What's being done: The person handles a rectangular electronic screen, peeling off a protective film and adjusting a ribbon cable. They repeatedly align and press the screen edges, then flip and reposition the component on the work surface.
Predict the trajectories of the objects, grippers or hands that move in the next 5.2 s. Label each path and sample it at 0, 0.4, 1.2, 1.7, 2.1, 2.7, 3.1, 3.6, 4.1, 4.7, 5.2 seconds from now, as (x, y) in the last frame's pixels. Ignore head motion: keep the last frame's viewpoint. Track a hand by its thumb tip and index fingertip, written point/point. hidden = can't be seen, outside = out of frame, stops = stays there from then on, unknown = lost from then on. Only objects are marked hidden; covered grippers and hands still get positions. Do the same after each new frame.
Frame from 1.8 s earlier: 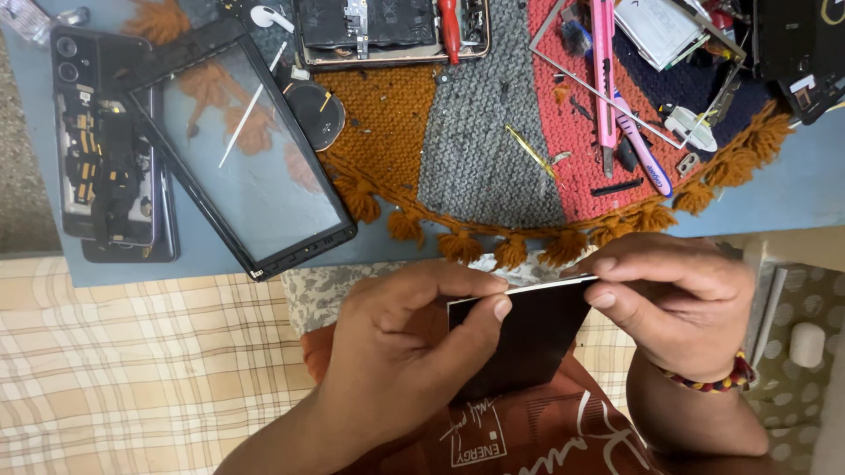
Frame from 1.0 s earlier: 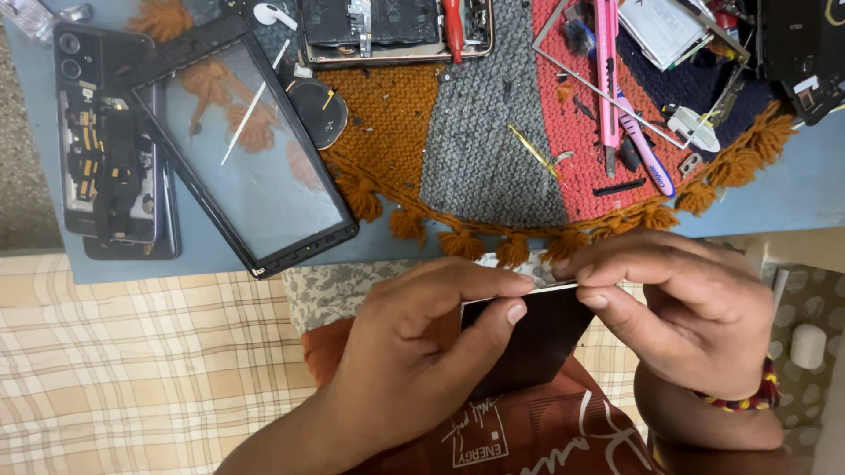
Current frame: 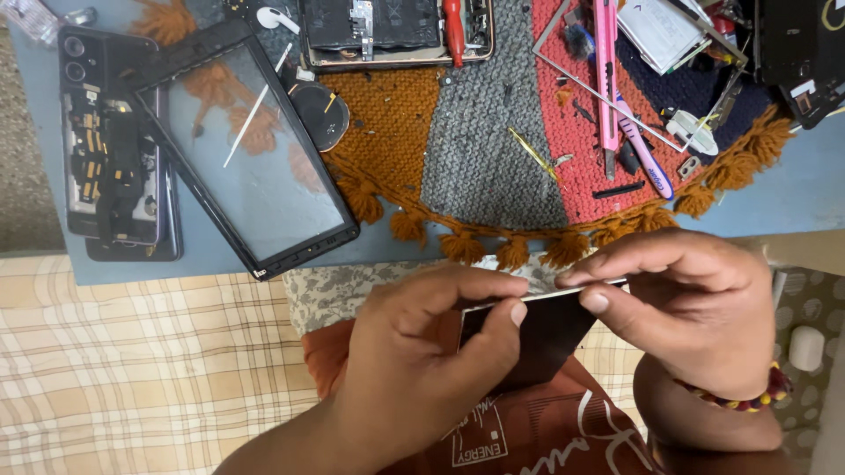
black LCD panel with orange ribbon cable: (535, 342) (539, 343) (543, 342) (544, 341) (552, 342) (557, 339) (529, 342) (529, 346) (508, 338) (505, 315) (520, 310)
left hand: (518, 320)/(523, 288) (521, 329)/(525, 304) (528, 325)/(527, 300) (534, 322)/(531, 303) (551, 315)/(548, 300) (553, 307)/(545, 295) (541, 311)/(534, 293) (548, 314)/(537, 299) (525, 299)/(516, 280) (481, 273)/(476, 259) (485, 283)/(495, 251)
right hand: (595, 296)/(603, 269) (604, 308)/(601, 288) (600, 295)/(600, 283) (613, 291)/(606, 270) (612, 289)/(609, 273) (595, 285)/(596, 273) (611, 282)/(598, 258) (601, 282)/(598, 269) (585, 299)/(577, 274) (576, 314)/(568, 286) (572, 307)/(575, 289)

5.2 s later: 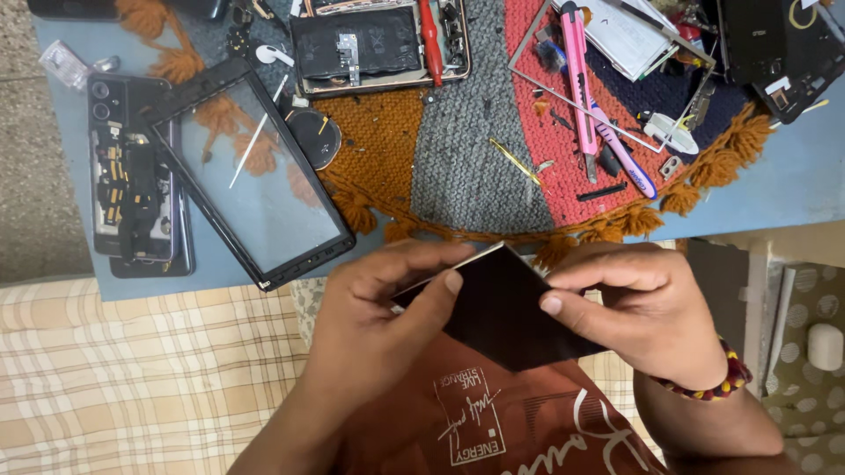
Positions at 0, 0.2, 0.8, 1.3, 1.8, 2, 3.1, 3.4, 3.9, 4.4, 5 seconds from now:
black LCD panel with orange ribbon cable: (498, 310) (493, 317) (492, 312) (496, 315) (505, 327) (506, 328) (498, 330) (506, 334) (512, 338) (524, 315) (520, 276)
left hand: (458, 283)/(467, 254) (473, 299)/(478, 259) (468, 269)/(475, 255) (476, 278)/(483, 257) (497, 299)/(505, 275) (500, 302)/(503, 261) (485, 301)/(498, 270) (504, 309)/(514, 280) (510, 303)/(519, 275) (496, 297)/(486, 241) (485, 242)/(481, 245)
right hand: (554, 307)/(554, 290) (548, 314)/(547, 295) (538, 306)/(536, 289) (544, 310)/(543, 291) (549, 314)/(544, 295) (551, 306)/(549, 291) (553, 298)/(546, 272) (557, 279)/(552, 261) (571, 280)/(570, 264) (588, 238)/(583, 231) (606, 182)/(596, 188)

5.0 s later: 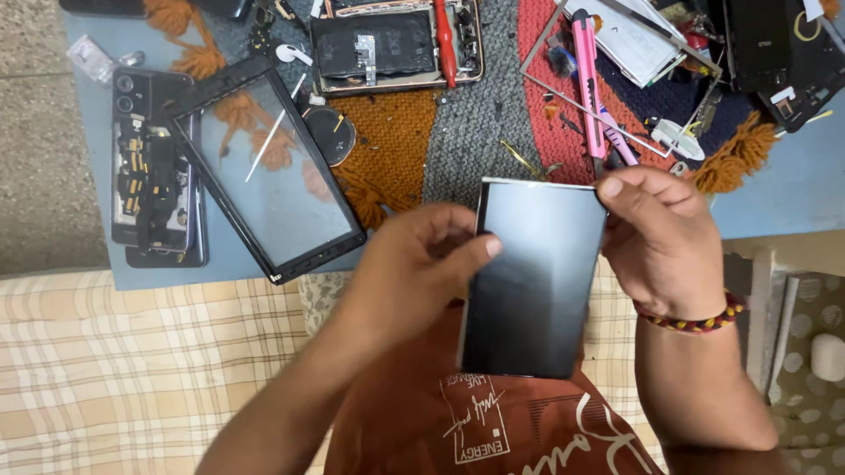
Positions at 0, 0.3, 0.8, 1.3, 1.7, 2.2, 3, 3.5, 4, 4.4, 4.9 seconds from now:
black LCD panel with orange ribbon cable: (531, 277) (490, 238) (495, 186) (501, 182) (495, 184) (490, 183) (488, 184) (488, 186) (491, 186) (489, 186) (495, 191)
left hand: (498, 242)/(493, 245) (503, 197)/(493, 195) (523, 149)/(510, 125) (524, 125)/(529, 116) (538, 130)/(538, 136) (553, 194)/(551, 172) (547, 259)/(553, 178) (549, 248)/(553, 176) (530, 223)/(539, 180) (425, 172)/(410, 129) (415, 151)/(415, 127)
right hand: (618, 188)/(607, 193) (606, 209)/(592, 209) (595, 207)/(587, 201) (582, 218)/(578, 220) (570, 222)/(579, 194) (569, 223)/(579, 193) (569, 209)/(575, 185) (563, 203)/(571, 170) (558, 214)/(572, 171) (555, 216)/(571, 171) (561, 211)/(570, 173)

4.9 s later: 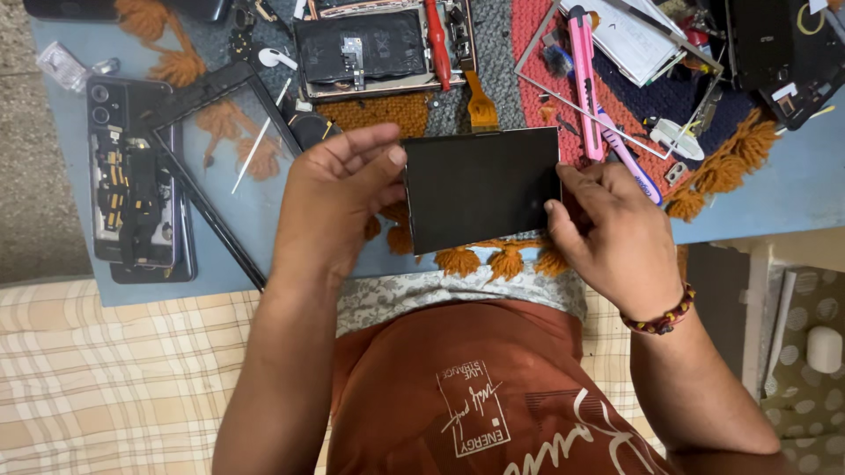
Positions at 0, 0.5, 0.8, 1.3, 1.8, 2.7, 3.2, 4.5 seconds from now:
left hand: (401, 149)/(400, 124) (400, 158)/(404, 144) (403, 158)/(405, 138) (412, 192)/(418, 154) (410, 199)/(418, 163) (425, 221)/(426, 161) (422, 218)/(423, 156) (424, 225)/(422, 163)
right hand: (551, 207)/(560, 168) (550, 208)/(560, 170) (547, 209)/(560, 170) (548, 206)/(560, 169) (547, 208)/(561, 167) (453, 281)/(439, 147) (444, 289)/(428, 153) (446, 291)/(424, 167)

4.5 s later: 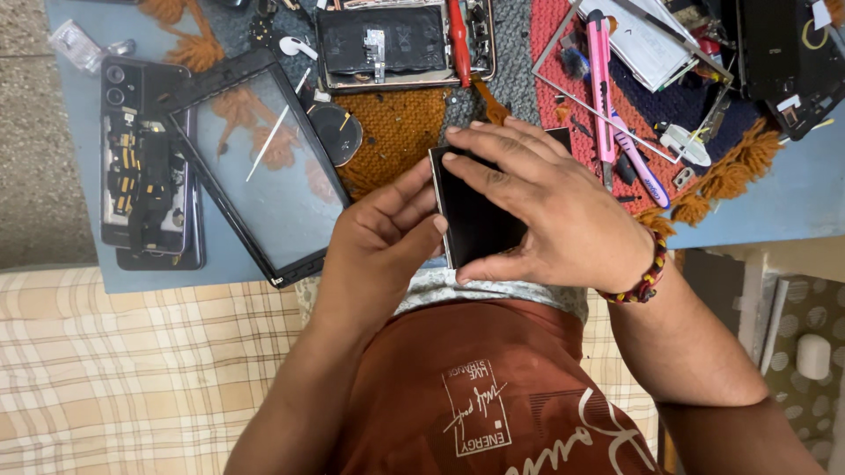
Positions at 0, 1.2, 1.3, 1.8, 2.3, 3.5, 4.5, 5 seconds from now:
black LCD panel with orange ribbon cable: (502, 195) (502, 200) (500, 200) (503, 198) (500, 198) (490, 205) (489, 258) (496, 263)
left hand: (439, 221)/(438, 159) (434, 213)/(439, 165) (437, 212)/(440, 163) (437, 213)/(440, 165) (440, 208)/(436, 166) (388, 219)/(385, 185) (403, 257)/(407, 216) (405, 265)/(416, 238)
right hand: (462, 288)/(446, 162) (464, 293)/(447, 179) (464, 294)/(446, 180) (462, 293)/(444, 176) (458, 296)/(444, 191) (600, 184)/(601, 170) (585, 230)/(573, 206) (593, 242)/(589, 218)

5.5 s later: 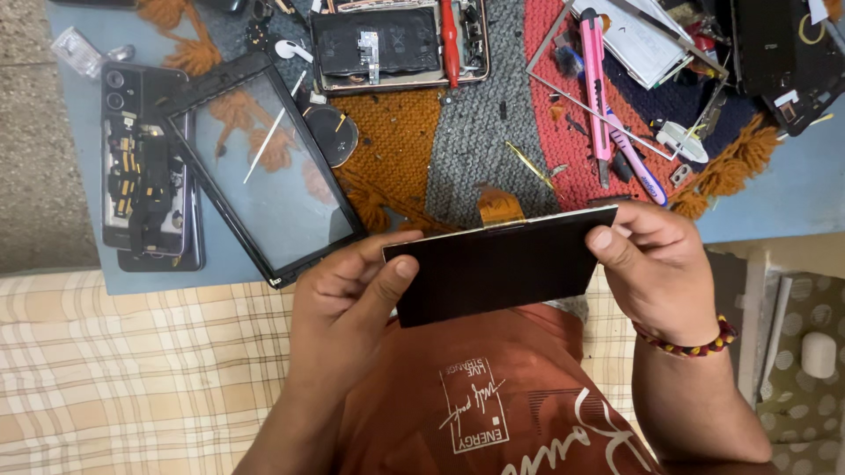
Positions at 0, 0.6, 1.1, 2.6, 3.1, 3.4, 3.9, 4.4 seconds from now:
black LCD panel with orange ribbon cable: (498, 267) (505, 264) (504, 259) (480, 235) (474, 235) stops
left hand: (406, 265)/(416, 238) (404, 270)/(416, 232) (402, 268)/(408, 221) (386, 256)/(392, 220) (385, 243)/(396, 214) (387, 247)/(386, 202) (388, 243)/(392, 210) (416, 232)/(433, 213)
right hand: (600, 238)/(585, 220) (607, 230)/(590, 211) (608, 224)/(586, 206) (583, 233)/(565, 199) (578, 225)/(557, 194) (579, 222)/(558, 192) (573, 227)/(555, 196) (569, 224)/(555, 192)

